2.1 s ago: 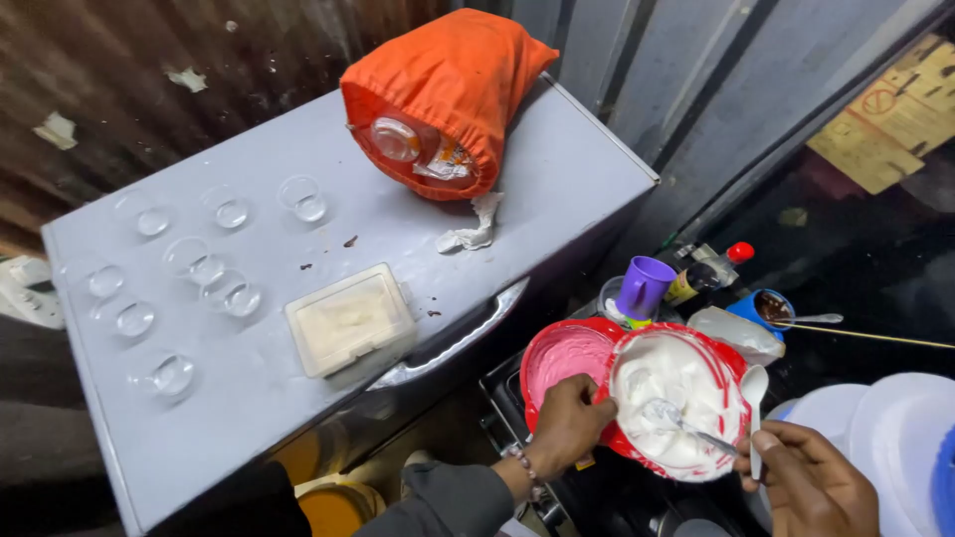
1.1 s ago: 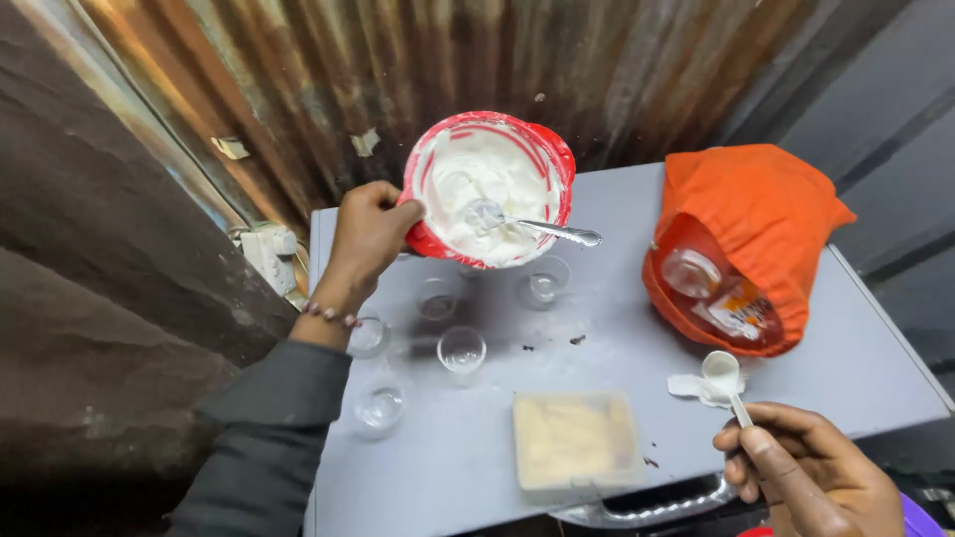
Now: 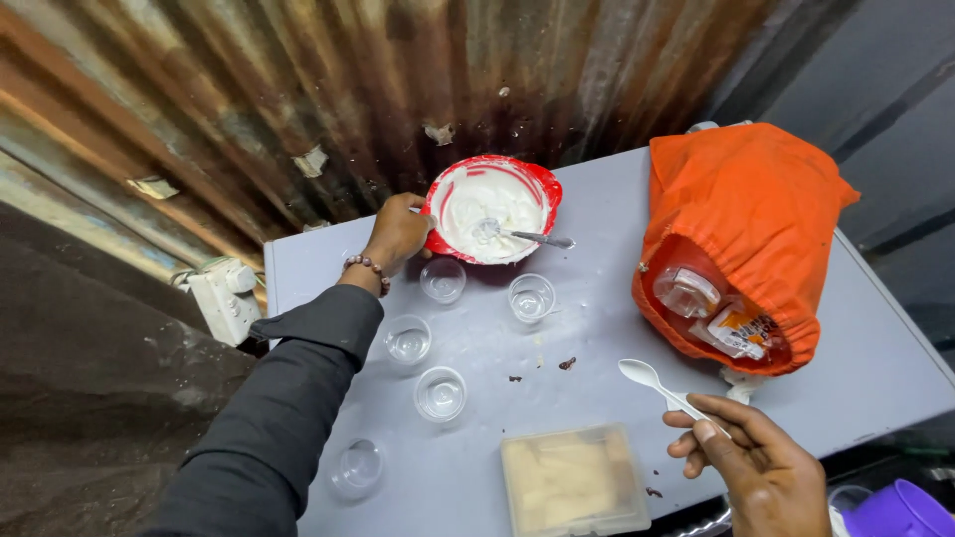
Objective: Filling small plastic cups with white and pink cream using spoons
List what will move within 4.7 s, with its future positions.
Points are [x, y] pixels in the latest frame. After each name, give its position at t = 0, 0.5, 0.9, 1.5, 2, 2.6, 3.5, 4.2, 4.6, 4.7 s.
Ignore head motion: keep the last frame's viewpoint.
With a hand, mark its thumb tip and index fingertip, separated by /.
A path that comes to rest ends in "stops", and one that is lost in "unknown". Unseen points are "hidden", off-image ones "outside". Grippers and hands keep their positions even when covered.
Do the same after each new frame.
red bowl of pink cream: outside outside outside outside [740, 535] [389, 303] [343, 306] [306, 347] [388, 340] [422, 334]
white plastic spoon: [660, 388] [739, 410] outside outside outside [552, 393] [491, 366] [439, 342] [586, 366] [592, 362]
rectangular plastic container: [573, 480] [573, 480] [573, 480] [573, 480] [573, 480] [542, 489] [795, 421] [792, 442] stops
small clear plastic cup: [440, 395] [440, 395] [440, 395] [440, 395] [440, 395] [440, 395] [440, 395] [440, 403] [574, 434] [575, 439]
left hand: [425, 219]/[433, 209] [579, 322]/[570, 272] outside outside outside/[645, 507] [317, 382]/[326, 374] [279, 390]/[288, 383] [273, 433]/[279, 426] [337, 418]/[343, 405] [370, 409]/[374, 397]
right hand: [701, 425]/[690, 402] [782, 453]/[769, 436] outside outside outside outside/[563, 422] [798, 487]/[802, 430] [439, 432]/[441, 370] [559, 458]/[580, 395] [563, 466]/[596, 394]

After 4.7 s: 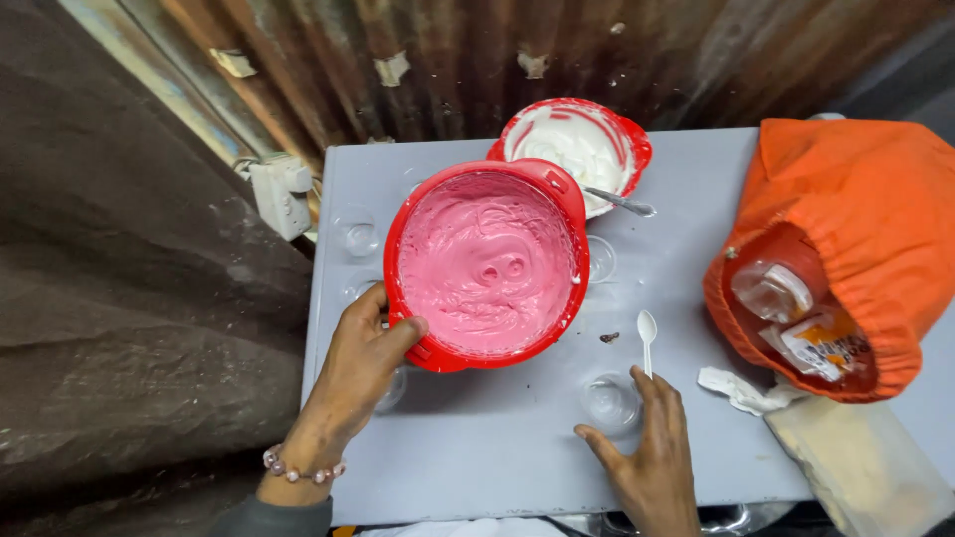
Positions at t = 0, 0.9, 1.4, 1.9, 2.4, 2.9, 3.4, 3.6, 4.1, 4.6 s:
red bowl of pink cream: [486, 265] [636, 316] [635, 314] [647, 323] [656, 333] [654, 330] [651, 327] [651, 324] stops
white plastic spoon: [646, 337] [634, 367] [653, 355] [649, 373] [650, 390] [653, 394] [646, 397] [643, 397] [647, 384] [648, 367]
left hand: [420, 327]/[425, 317] [544, 350]/[524, 349] [549, 355]/[529, 352] [557, 367]/[537, 361] [560, 377]/[535, 370] [553, 380]/[532, 372] [550, 377]/[527, 369] [552, 375]/[528, 370] [552, 371]/[525, 367] [558, 367]/[531, 363]
right hand: [590, 430]/[642, 370] [672, 401]/[657, 377] [693, 396]/[681, 372] [696, 400]/[684, 378] [690, 416]/[676, 393] [695, 420]/[685, 397] [696, 428]/[688, 403] [694, 430]/[687, 406] [700, 425]/[699, 402] [678, 394]/[673, 371]

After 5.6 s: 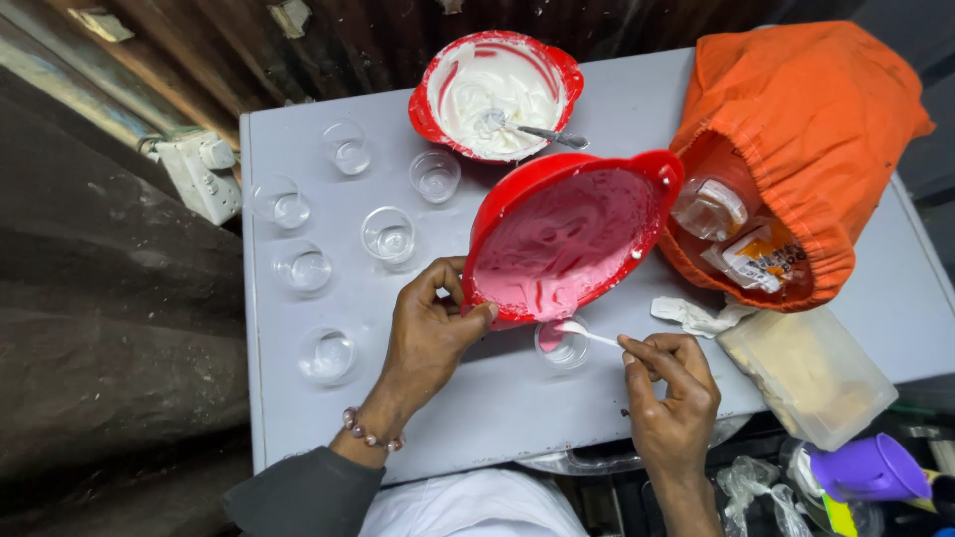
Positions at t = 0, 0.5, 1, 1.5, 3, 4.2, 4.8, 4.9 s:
red bowl of white cream: [497, 97] [497, 97] [497, 97] [497, 97] [501, 59] [490, 118] [493, 111] [494, 108]
red bowl of pink cream: [569, 239] [490, 227] [438, 329] [421, 358] stops
white plastic spoon: [585, 333] [599, 328] [496, 322] [502, 337] stops
metal spoon: [539, 133] [539, 133] [539, 133] [539, 133] [527, 151] [612, 358] [604, 355] [606, 353]
left hand: [491, 307]/[455, 305] [432, 311]/[420, 288] [397, 397]/[392, 380] [366, 421]/[370, 406] [433, 97]/[431, 107] [415, 171]/[394, 193] [421, 169]/[406, 191] [421, 170]/[406, 191]
right hand: [633, 353]/[626, 329] [644, 350]/[640, 329] [539, 329]/[524, 316] [536, 215]/[544, 182] [569, 178]/[544, 159] [675, 405]/[664, 384] [674, 412]/[660, 392] [677, 413]/[663, 395]

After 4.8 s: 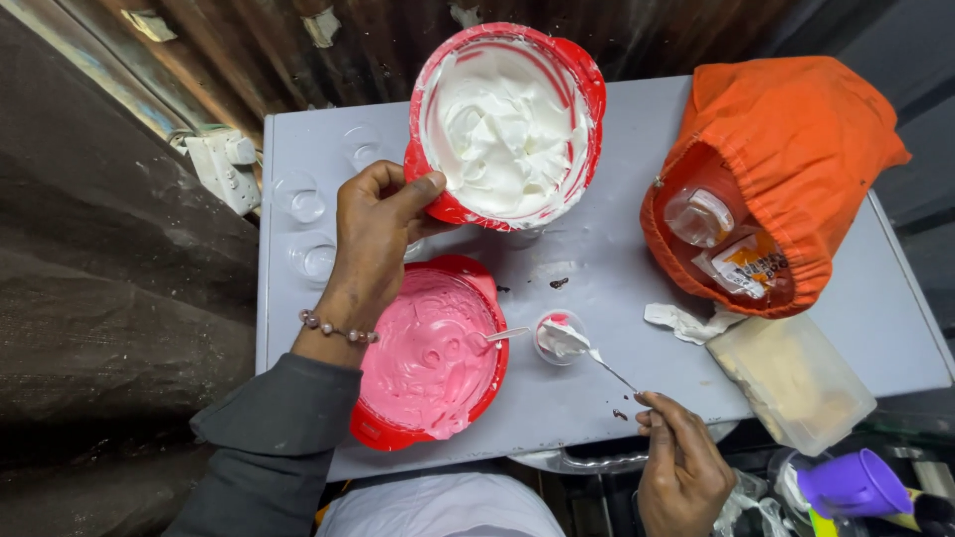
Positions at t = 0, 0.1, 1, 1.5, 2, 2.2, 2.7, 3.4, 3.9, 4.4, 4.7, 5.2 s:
red bowl of white cream: [506, 127] [508, 125] [523, 143] [544, 167] [542, 169] [544, 171] [500, 145] [509, 144] [507, 142] [492, 127] [505, 141] [517, 147]
metal spoon: [598, 358] [601, 356] [621, 336] [597, 229] [560, 255] [570, 266] [624, 343] [614, 351] [622, 345] [609, 343] [597, 354] [617, 354]
left hand: [439, 176]/[424, 195] [439, 177]/[424, 195] [458, 190]/[442, 204] [473, 208]/[458, 218] [475, 210]/[459, 223] [481, 212]/[465, 225] [434, 190]/[420, 203] [440, 188]/[424, 202] [440, 187]/[423, 201] [435, 184]/[417, 199] [439, 184]/[420, 200] [446, 186]/[430, 203]
right hand: [664, 416]/[651, 396] [666, 416]/[654, 398] [689, 395]/[679, 376] [676, 293]/[658, 269] [622, 298]/[603, 272] [621, 298]/[601, 278] [690, 399]/[683, 378] [683, 411]/[669, 393] [692, 410]/[679, 391] [680, 420]/[665, 392] [663, 415]/[641, 393] [681, 412]/[668, 393]

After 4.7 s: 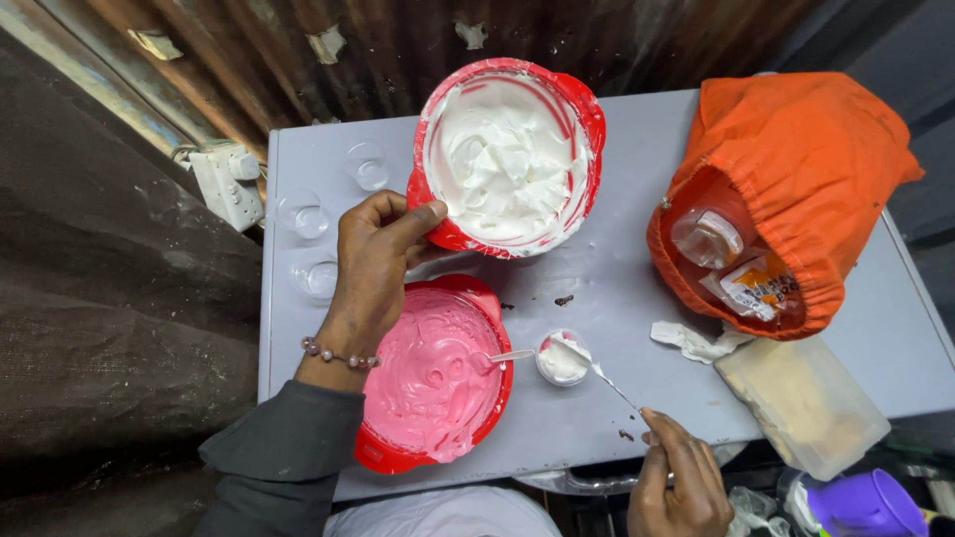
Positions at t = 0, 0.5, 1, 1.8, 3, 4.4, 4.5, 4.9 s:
red bowl of white cream: [506, 158] [518, 164] [543, 182] [514, 148] [499, 64] [530, 122] stops
white plastic spoon: [507, 357] [507, 357] [507, 357] [507, 357] [507, 357] [479, 360] [480, 365] [474, 386]
metal spoon: [600, 373] [620, 374] [604, 252] [624, 318] [623, 349] [545, 176] stops
left hand: [439, 200]/[420, 217] [446, 202]/[430, 219] [467, 219]/[446, 232] [446, 186]/[428, 207] [437, 103]/[420, 121] [339, 271]/[335, 265] [325, 335]/[321, 350] [371, 433]/[360, 434]
right hand: [667, 433]/[644, 411] [686, 431]/[672, 411] [695, 312]/[673, 292] [699, 363]/[693, 344] [706, 407]/[693, 383] [520, 369]/[509, 359] [524, 369]/[504, 356] [528, 386]/[514, 389]

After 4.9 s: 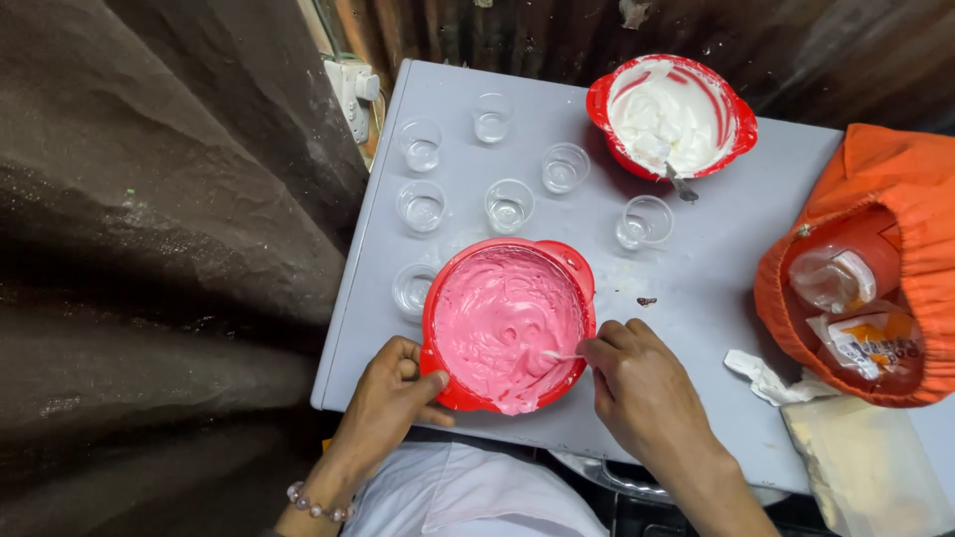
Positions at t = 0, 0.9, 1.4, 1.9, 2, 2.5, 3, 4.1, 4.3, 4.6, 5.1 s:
white plastic spoon: [557, 357] [677, 369] [689, 368] [678, 373] [676, 360] [674, 374] [697, 395] [713, 395] [720, 394] [709, 386] [731, 392]
small clear plastic cup: [644, 354] [644, 354] [644, 354] [644, 354] [644, 354] [643, 358] [651, 369] [664, 372] [666, 374] [660, 361] [665, 368]
left hand: [446, 371]/[434, 369] [431, 337]/[418, 310] [638, 480]/[636, 421] [638, 408]/[603, 335] [642, 402]/[608, 327] [650, 389]/[625, 345] [648, 396]/[632, 351] [666, 404]/[645, 348] [664, 402]/[659, 348] [667, 397]/[638, 344] [664, 399]/[655, 332]
right hand: [605, 373]/[590, 372] [725, 411]/[712, 392] [727, 412]/[724, 395] [697, 406]/[693, 387] [702, 406]/[698, 388] [703, 422]/[700, 404] [720, 436]/[716, 420] [732, 436]/[728, 421] [736, 433]/[732, 418] [736, 428]/[733, 413] [763, 441]/[762, 426]

